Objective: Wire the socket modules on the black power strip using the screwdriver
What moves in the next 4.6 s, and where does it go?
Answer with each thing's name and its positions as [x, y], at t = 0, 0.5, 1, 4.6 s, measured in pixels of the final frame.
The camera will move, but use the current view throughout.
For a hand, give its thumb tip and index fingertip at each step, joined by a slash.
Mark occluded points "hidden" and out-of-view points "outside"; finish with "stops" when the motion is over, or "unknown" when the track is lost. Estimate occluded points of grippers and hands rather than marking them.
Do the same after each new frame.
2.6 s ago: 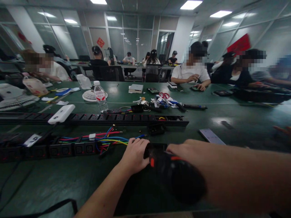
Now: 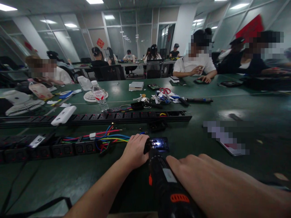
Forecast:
black and orange cordless screwdriver: hidden [167, 186] [164, 192] [188, 156]

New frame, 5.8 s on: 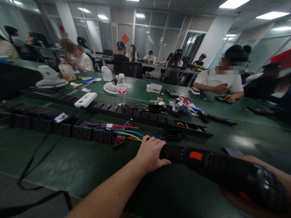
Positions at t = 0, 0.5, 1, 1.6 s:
black socket module: [167, 152] [168, 152] [174, 152] [176, 152]
left hand: [170, 164]/[167, 147] [170, 163]/[167, 147] [164, 155]/[166, 148] [163, 153]/[169, 148]

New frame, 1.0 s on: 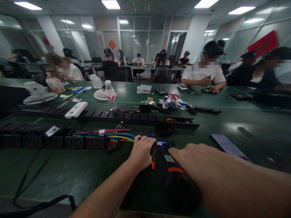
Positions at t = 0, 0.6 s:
right hand: [192, 185]/[178, 172] [194, 195]/[177, 177]

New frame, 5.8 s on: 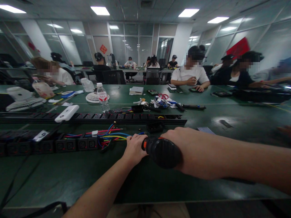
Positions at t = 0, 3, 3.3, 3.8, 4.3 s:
black and orange cordless screwdriver: [161, 151] [182, 150] stops
left hand: [148, 147]/[148, 140] [139, 143]/[144, 144] [140, 142]/[143, 145] [140, 143]/[142, 146] [139, 141]/[140, 146]

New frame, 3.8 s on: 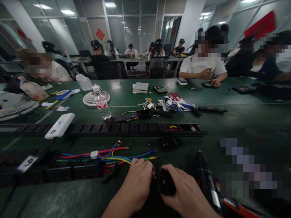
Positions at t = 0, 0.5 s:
right hand: [168, 188]/[161, 174] [163, 194]/[158, 173]

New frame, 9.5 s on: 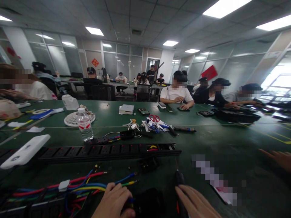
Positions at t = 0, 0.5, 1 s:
black socket module: [149, 203] [144, 202] [139, 201]

